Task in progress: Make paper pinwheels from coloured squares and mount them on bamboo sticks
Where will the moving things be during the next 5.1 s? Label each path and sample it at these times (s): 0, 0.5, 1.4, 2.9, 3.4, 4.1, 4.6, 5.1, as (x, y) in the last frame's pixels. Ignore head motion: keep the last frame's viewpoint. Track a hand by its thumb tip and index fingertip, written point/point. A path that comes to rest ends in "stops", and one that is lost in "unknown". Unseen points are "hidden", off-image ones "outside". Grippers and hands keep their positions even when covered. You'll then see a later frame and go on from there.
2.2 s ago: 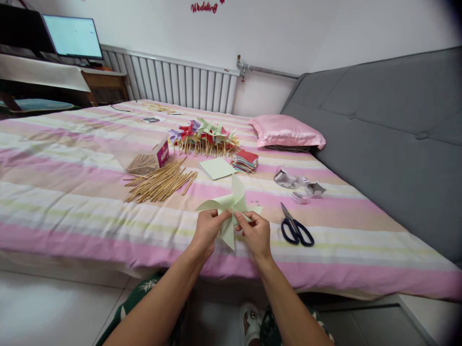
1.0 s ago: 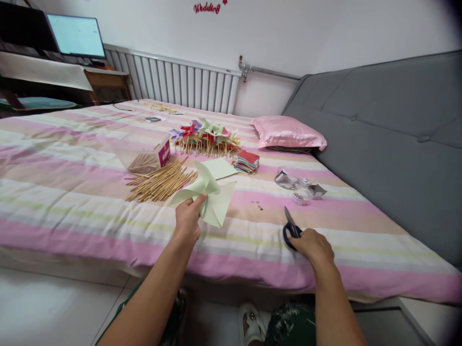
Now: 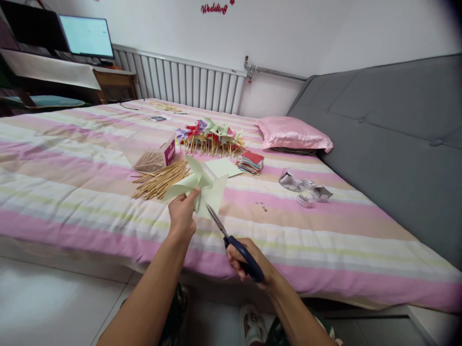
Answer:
pale green paper pinwheel: (200, 188) (198, 188) (206, 191) (198, 190) (220, 199) (238, 211) (241, 210) (243, 212)
dark-handled scissors: (232, 243) (233, 240) (233, 240) (258, 229) (298, 223) (304, 231) stops
left hand: (202, 189)/(197, 188) (200, 188)/(195, 188) (210, 191)/(206, 191) (201, 190)/(196, 187) (222, 198)/(219, 198) (241, 210)/(238, 216) (244, 212)/(240, 220) (247, 214)/(245, 220)
right hand: (225, 247)/(231, 260) (227, 243)/(231, 258) (224, 240)/(229, 257) (247, 232)/(256, 241) (288, 224)/(292, 218) (245, 227)/(242, 229) (247, 217)/(248, 224) (247, 215)/(251, 223)

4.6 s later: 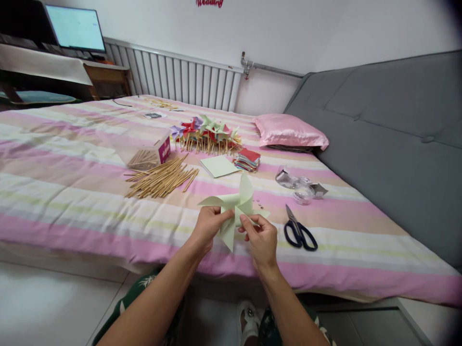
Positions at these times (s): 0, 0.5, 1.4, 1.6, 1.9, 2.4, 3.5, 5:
pale green paper pinwheel: (235, 209) (238, 211) (240, 210) (239, 210) (227, 205) (221, 199) stops
left hand: (238, 210)/(235, 218) (241, 213)/(240, 218) (244, 214)/(242, 216) (242, 211)/(239, 219) (229, 202)/(228, 208) (220, 199)/(219, 205) (223, 201)/(221, 208) (224, 202)/(222, 209)
right hand: (242, 215)/(243, 223) (242, 214)/(246, 221) (241, 213)/(245, 223) (241, 214)/(244, 222) (251, 211)/(253, 216) (262, 211)/(262, 207) (263, 211)/(259, 216) (260, 214)/(255, 214)

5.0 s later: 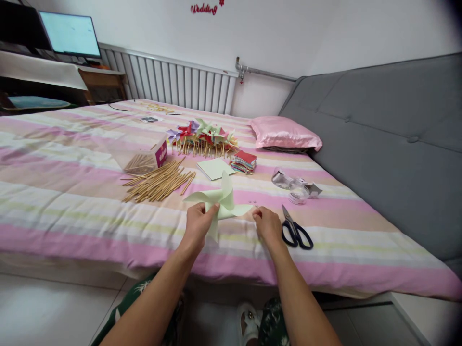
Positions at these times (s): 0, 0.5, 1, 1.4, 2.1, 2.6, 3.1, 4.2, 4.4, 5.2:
pale green paper pinwheel: (219, 204) (227, 204) (233, 207) (232, 207) (234, 207) (237, 208) (238, 209) (241, 209) stops
small metal thumbtack: (254, 214) (235, 216) (235, 215) (235, 213) (236, 216) hidden hidden hidden hidden hidden
left hand: (221, 204)/(219, 211) (227, 208)/(223, 217) (238, 211)/(232, 220) (238, 210)/(234, 219) (238, 212)/(238, 217) (240, 213)/(236, 221) (238, 212)/(236, 220) (236, 212)/(239, 215) stops
right hand: (256, 215)/(252, 215) (239, 217)/(236, 218) (237, 216)/(236, 215) (239, 216)/(237, 218) (240, 215)/(238, 218) (241, 216)/(254, 203) (240, 215)/(240, 209) stops

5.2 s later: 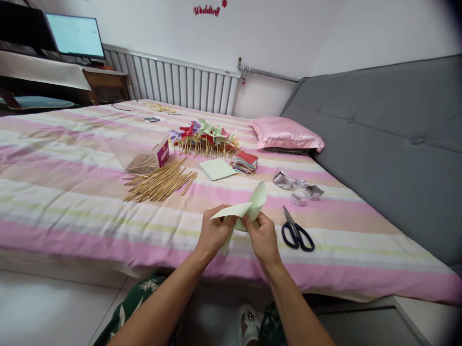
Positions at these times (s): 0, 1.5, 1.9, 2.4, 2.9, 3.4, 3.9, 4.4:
pale green paper pinwheel: (243, 211) (244, 219) (244, 222) (242, 218) (243, 218) (240, 219) (261, 208) (265, 204)
bamboo stick: hidden hidden hidden hidden hidden hidden (187, 182) (225, 210)
left hand: (239, 215)/(240, 212) (242, 223)/(240, 226) (240, 228)/(237, 229) (236, 223)/(236, 219) (177, 186)/(179, 184) (175, 187)/(176, 190) (189, 186)/(191, 188) (218, 206)/(220, 206)
right hand: (242, 213)/(240, 210) (241, 222)/(242, 215) (240, 226)/(241, 215) (241, 221)/(242, 213) (243, 221)/(245, 213) (240, 221)/(240, 213) (262, 211)/(264, 203) (265, 208)/(268, 203)

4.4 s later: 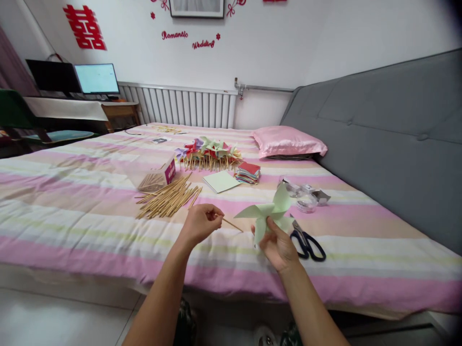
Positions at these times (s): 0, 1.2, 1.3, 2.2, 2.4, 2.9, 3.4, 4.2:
pale green paper pinwheel: (267, 214) (246, 242) (244, 239) stops
bamboo stick: (229, 222) (232, 218) (235, 222) (240, 225) stops
left hand: (222, 218)/(224, 218) (228, 222)/(230, 223) (228, 224)/(229, 227) (226, 228)/(231, 227) (227, 228)/(233, 227) (226, 227)/(233, 227) (226, 227)/(232, 226) (228, 230)/(234, 230)
right hand: (267, 218)/(271, 213) (255, 235)/(250, 236) (255, 233)/(249, 234) (257, 231)/(249, 230) (258, 230)/(249, 230) (257, 231)/(249, 230) (256, 232)/(249, 231) (252, 230)/(254, 230)

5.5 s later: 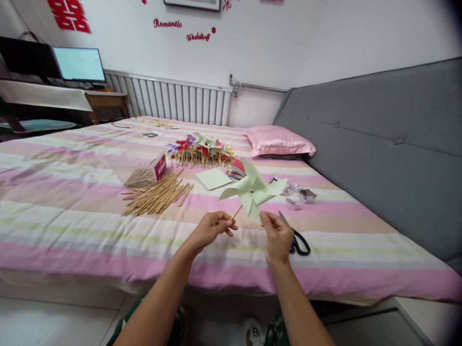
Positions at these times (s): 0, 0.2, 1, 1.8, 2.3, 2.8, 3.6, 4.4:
pale green paper pinwheel: (252, 190) (252, 190) (256, 197) (250, 196) (250, 193) (267, 208) (266, 210) (243, 178)
bamboo stick: (238, 211) (237, 213) (235, 219) (230, 214) (234, 209) (247, 223) (247, 229) (237, 198)
left hand: (237, 221)/(235, 225) (238, 221)/(236, 225) (234, 221)/(233, 226) (228, 220)/(228, 224) (229, 219)/(229, 223) (240, 231)/(240, 235) (239, 240)/(241, 243) (236, 220)/(231, 222)
right hand: (263, 214)/(261, 213) (255, 216)/(254, 215) (278, 211)/(278, 210) (282, 213)/(280, 205) (263, 214)/(254, 213) (267, 210)/(274, 206) (266, 209)/(272, 205) (243, 218)/(242, 217)

